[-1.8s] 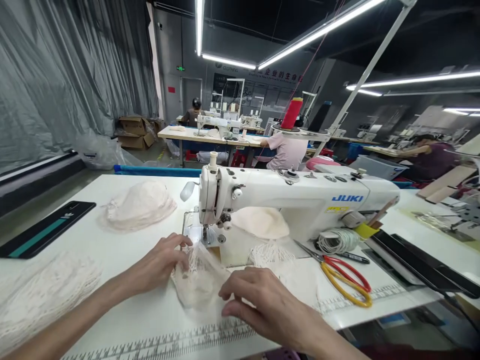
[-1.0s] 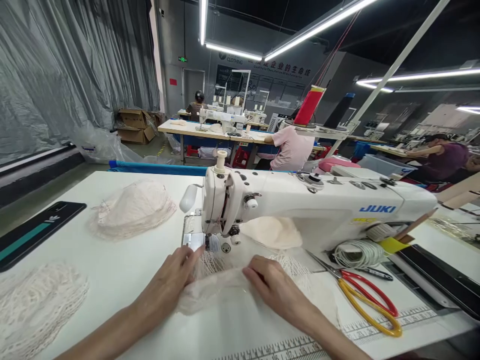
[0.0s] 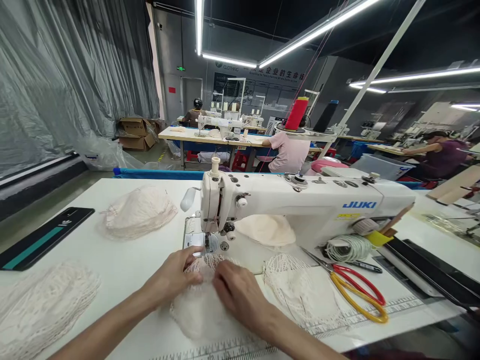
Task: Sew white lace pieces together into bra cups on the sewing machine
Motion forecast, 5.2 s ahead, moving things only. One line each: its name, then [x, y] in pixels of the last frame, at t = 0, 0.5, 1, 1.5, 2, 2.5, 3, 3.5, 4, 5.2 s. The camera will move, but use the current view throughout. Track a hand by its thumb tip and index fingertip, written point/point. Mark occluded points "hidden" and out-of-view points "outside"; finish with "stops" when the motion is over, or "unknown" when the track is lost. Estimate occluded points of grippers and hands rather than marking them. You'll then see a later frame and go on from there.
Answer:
white lace bra cup piece: [201, 300] [212, 309] [211, 300] [201, 282] [209, 265] [207, 266] [209, 262] [210, 263] [210, 264] [207, 248]
left hand: [204, 273]/[204, 247] [209, 285]/[217, 252] [203, 266]/[208, 247] [193, 256]/[204, 263] [202, 243]/[206, 257] [200, 245]/[207, 256] [202, 270]/[204, 279] [205, 273]/[206, 287] [205, 282]/[208, 291] [209, 257]/[212, 257]
right hand: [219, 278]/[218, 284] [209, 292]/[209, 254] [228, 261]/[233, 271] [200, 289]/[208, 273] [211, 267]/[221, 259] [214, 270]/[216, 264] [218, 276]/[220, 280] [223, 271]/[221, 281] [222, 283]/[220, 289] [209, 283]/[212, 248]

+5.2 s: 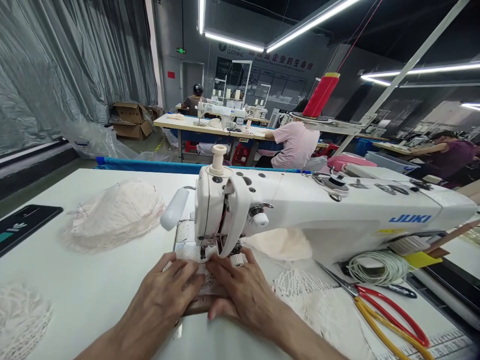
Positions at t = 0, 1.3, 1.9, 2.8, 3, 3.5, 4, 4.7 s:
white lace bra cup piece: [201, 268] [193, 256] [192, 247] [144, 343] outside [140, 358] [148, 344] [155, 336]
left hand: [203, 283]/[208, 279] [197, 278]/[204, 277] [183, 265]/[199, 263] outside [176, 303]/[216, 292] [174, 272]/[185, 265] [180, 267]/[186, 266] [178, 265]/[183, 264]
right hand: [202, 324]/[207, 266] [199, 332]/[209, 285] [201, 312]/[210, 278] [205, 326]/[201, 338] [207, 335]/[197, 342] [202, 318]/[200, 325] [198, 306]/[192, 309] [200, 304]/[189, 304]

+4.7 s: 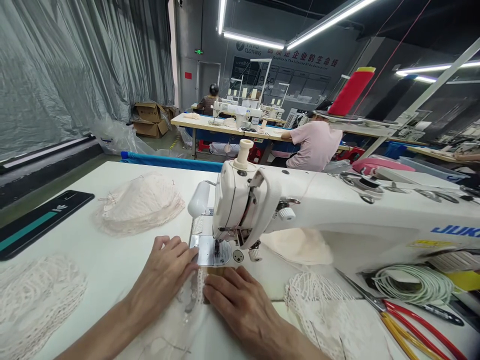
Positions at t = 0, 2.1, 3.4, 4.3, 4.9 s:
white lace bra cup piece: [174, 318] [170, 286] [156, 282] [178, 246] [181, 241]
right hand: [216, 294]/[205, 293] [210, 318]/[216, 301] [212, 314]/[214, 295] [214, 307]/[216, 277] [215, 307]/[217, 276]

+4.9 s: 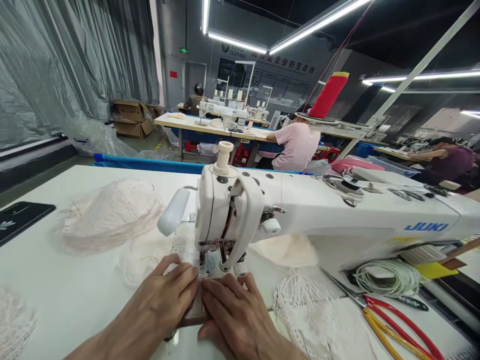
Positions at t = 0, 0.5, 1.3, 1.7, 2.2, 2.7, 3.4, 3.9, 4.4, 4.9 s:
white lace bra cup piece: [159, 256] [160, 254] [127, 287] hidden hidden hidden hidden hidden hidden hidden
left hand: [194, 287]/[201, 287] [194, 285]/[201, 283] [101, 317]/[117, 337] unknown
right hand: [195, 333]/[200, 292] [197, 332]/[200, 292] outside/[164, 328] unknown

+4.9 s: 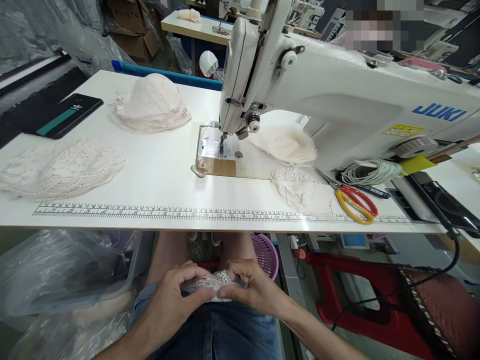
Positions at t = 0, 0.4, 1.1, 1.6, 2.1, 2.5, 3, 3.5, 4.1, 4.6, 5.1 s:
left hand: [215, 285]/[215, 287] [215, 281]/[216, 290] [214, 283]/[217, 293] [212, 287]/[215, 288] [209, 275]/[209, 292] [200, 267]/[197, 279] [204, 268]/[200, 281] [207, 278]/[206, 287] [217, 282]/[214, 295] [217, 281]/[214, 285] [214, 277]/[214, 284]
right hand: [217, 294]/[234, 291] [217, 299]/[233, 296] [211, 296]/[223, 296] [208, 295]/[226, 291] [210, 297]/[223, 295] [222, 302]/[228, 300] [228, 297]/[228, 301] [227, 301]/[229, 307] [215, 297]/[226, 295] [214, 289]/[228, 290] [213, 289]/[223, 290]

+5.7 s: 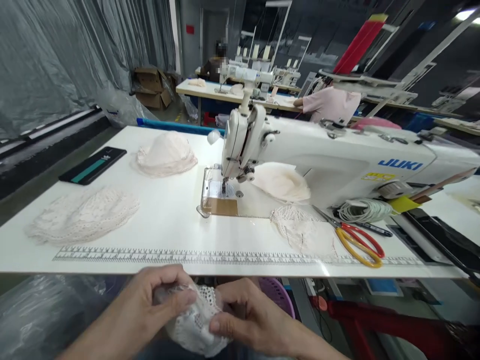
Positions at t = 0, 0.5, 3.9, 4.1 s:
white lace bra cup piece: [195, 318] [204, 214] [216, 190] [211, 198]
left hand: [201, 287]/[194, 302] [220, 198]/[216, 202] [225, 180]/[221, 188] [216, 184]/[217, 187]
right hand: [208, 324]/[228, 326] [238, 206]/[229, 209] [233, 205]/[228, 197] [237, 201]/[232, 199]

